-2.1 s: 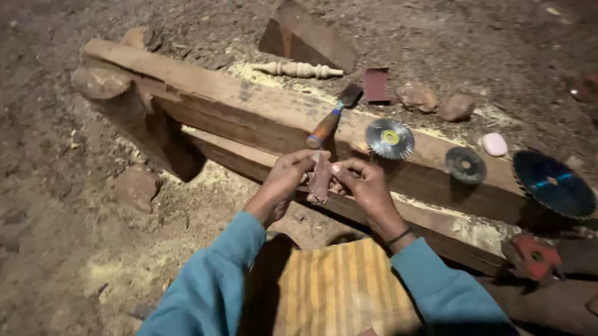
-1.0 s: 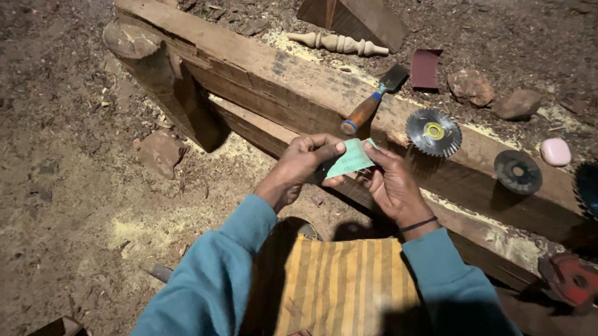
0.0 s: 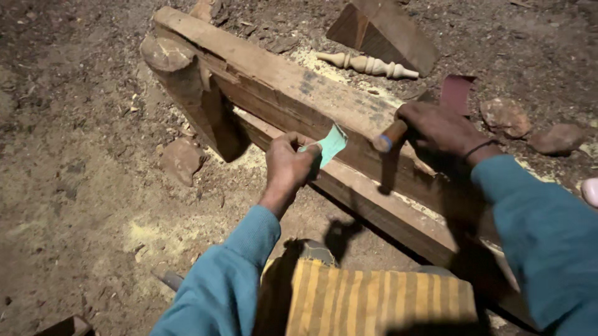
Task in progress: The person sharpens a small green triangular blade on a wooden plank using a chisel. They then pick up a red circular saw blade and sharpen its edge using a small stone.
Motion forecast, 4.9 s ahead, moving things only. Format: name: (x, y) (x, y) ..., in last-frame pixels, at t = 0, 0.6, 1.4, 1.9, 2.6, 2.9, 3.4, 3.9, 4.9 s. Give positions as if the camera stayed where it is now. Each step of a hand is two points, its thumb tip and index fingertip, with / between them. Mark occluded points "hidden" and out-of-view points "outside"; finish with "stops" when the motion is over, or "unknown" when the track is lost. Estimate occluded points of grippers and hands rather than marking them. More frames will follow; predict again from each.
green-backed sandpaper piece: (331, 145) (350, 150) (396, 129) (395, 133) (387, 134) (389, 135) (391, 134) (393, 135) (396, 126)
wooden-handled chisel: (404, 122) (473, 69) (524, 60) (469, 67) (465, 72) (456, 64) (443, 58) (438, 57) (442, 78)
left hand: (317, 145)/(315, 147) (332, 154)/(338, 147) (388, 138)/(382, 122) (385, 140)/(379, 119) (375, 129)/(370, 122) (372, 131)/(368, 125) (380, 124)/(368, 123) (373, 123)/(370, 126) (374, 124)/(367, 124)
right hand: (414, 145)/(398, 115) (479, 69)/(491, 50) (445, 86)/(461, 74) (420, 93)/(434, 80) (412, 100)/(431, 84) (406, 101)/(425, 83) (400, 98)/(418, 73) (403, 102)/(416, 77) (416, 121)/(431, 93)

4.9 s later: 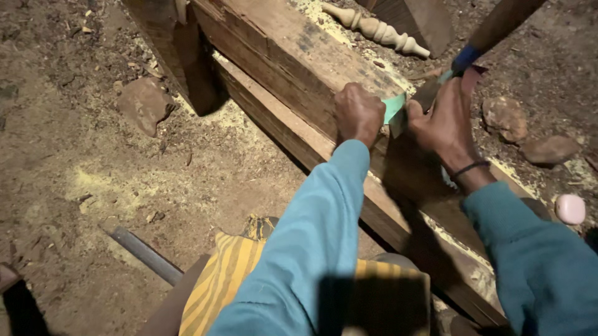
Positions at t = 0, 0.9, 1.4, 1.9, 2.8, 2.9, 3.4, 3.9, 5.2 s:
green-backed sandpaper piece: (393, 107) (342, 99) (360, 103) (411, 129) (413, 185) (418, 182) (414, 205) (406, 216) (400, 222)
wooden-handled chisel: (462, 62) (374, 62) (370, 68) (382, 82) stops
left hand: (371, 101)/(363, 100) (329, 94)/(334, 91) (354, 101)/(345, 93) (402, 109)/(401, 95) (406, 191)/(406, 164) (403, 192)/(404, 165) (407, 228)/(408, 194) (393, 237)/(403, 200) (388, 224)/(386, 214)
right hand: (417, 106)/(440, 78) (377, 78)/(390, 63) (372, 84)/(386, 63) (424, 127)/(417, 117) (425, 188)/(434, 173) (415, 205)/(433, 171) (425, 229)/(432, 204) (431, 231)/(430, 218) (427, 229)/(424, 216)

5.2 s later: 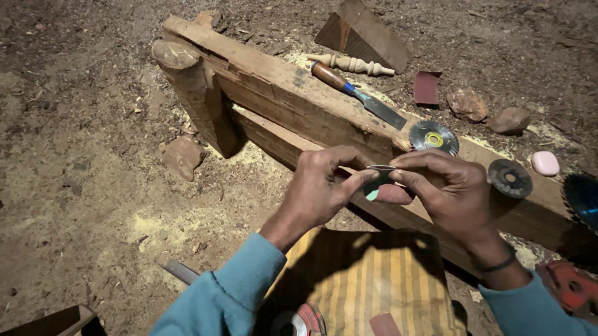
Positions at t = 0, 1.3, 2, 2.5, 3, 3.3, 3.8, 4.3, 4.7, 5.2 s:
green-backed sandpaper piece: (381, 173) (400, 177) (419, 170) (407, 173) (395, 185) (439, 164) (394, 194) (504, 140) (402, 178) (350, 219)
maroon and green sandpaper scrap: hidden hidden (394, 209) (378, 214) (370, 222) (366, 206) (365, 198) (432, 161) (487, 130) (487, 130)
left hand: (373, 175)/(371, 170) (381, 188)/(375, 190) (386, 200)/(379, 204) (387, 197)/(388, 192) (384, 210)/(376, 205) (378, 188)/(379, 195) (363, 183)/(358, 175) (363, 181)/(352, 157) (376, 185)/(371, 177) (333, 225)/(331, 219)
right hand: (401, 173)/(397, 165) (390, 178)/(384, 166) (399, 166)/(398, 165) (399, 172)/(396, 160) (392, 183)/(390, 182) (422, 175)/(419, 168) (393, 184)/(379, 191) (492, 133)/(483, 133) (413, 176)/(411, 162) (379, 211)/(374, 201)

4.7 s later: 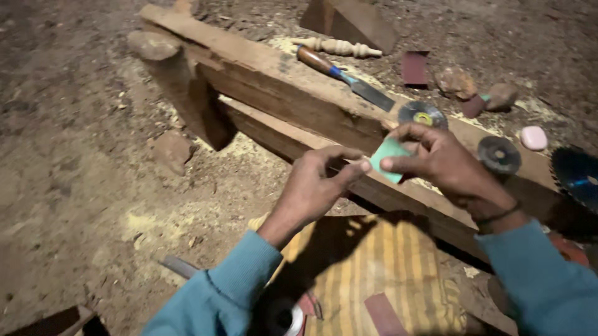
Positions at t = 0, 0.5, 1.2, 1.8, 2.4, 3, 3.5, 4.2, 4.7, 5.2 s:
green-backed sandpaper piece: (391, 160) (340, 203) (345, 268) (368, 299) (359, 276) (365, 298) (366, 296) (364, 298) (359, 297) (357, 306)
left hand: (364, 168)/(360, 160) (323, 210)/(321, 204) (331, 260)/(333, 243) (348, 297)/(354, 289) (348, 282)/(343, 265) (353, 290)/(358, 280) (356, 294)/(354, 275) (353, 285)/(350, 281) (357, 291)/(354, 283) (350, 293)/(350, 289)
right hand: (402, 157)/(400, 143) (369, 194)/(364, 184) (404, 278)/(400, 258) (389, 296)/(387, 297) (374, 285)/(375, 257) (374, 291)/(366, 274) (380, 288)/(375, 273) (373, 286)/(368, 277) (368, 288)/(366, 277) (363, 298)/(366, 290)

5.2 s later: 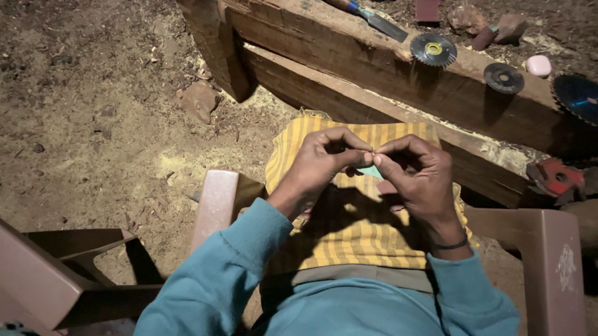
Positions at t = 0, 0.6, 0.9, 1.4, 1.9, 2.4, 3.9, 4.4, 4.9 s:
green-backed sandpaper piece: (370, 167) (370, 166) (369, 166) (369, 168) (371, 161) (372, 159) hidden (385, 161) (367, 169)
left hand: (365, 157)/(365, 154) (363, 157)/(362, 153) (360, 161)/(359, 155) (362, 158)/(363, 154) (363, 159)/(362, 150) (363, 164)/(361, 151) (353, 166)/(334, 141) (330, 212)/(290, 178) (328, 207)/(294, 164)
right hand: (376, 159)/(378, 154) (374, 163)/(375, 155) (372, 164)/(376, 158) (375, 162)/(381, 159) (380, 155)/(378, 152) (380, 160)/(385, 150) (408, 139)/(403, 128) (388, 150)/(383, 143) (370, 161)/(363, 156)

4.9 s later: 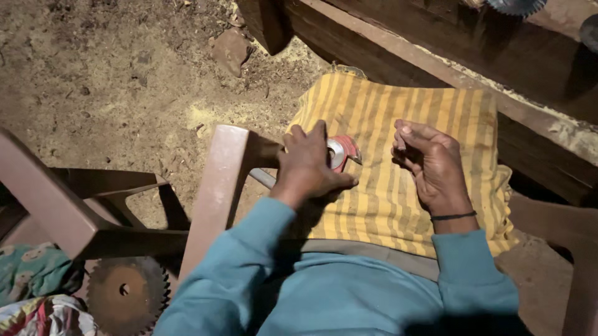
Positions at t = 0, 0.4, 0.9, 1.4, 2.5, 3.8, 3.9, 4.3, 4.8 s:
green-backed sandpaper piece: (400, 140) (402, 139) (405, 140) (413, 136) stops
red three-wing cutter blade: (335, 154) (323, 137) (318, 119) (333, 117) stops
left hand: (350, 177)/(318, 127) (331, 145)/(311, 129) (278, 89)/(354, 83) (269, 71)/(364, 80) (280, 72)/(361, 75) (278, 75)/(360, 79) stops
right hand: (406, 130)/(398, 124) (409, 131)/(402, 124) (413, 130)/(407, 124) (420, 125)/(411, 119) stops

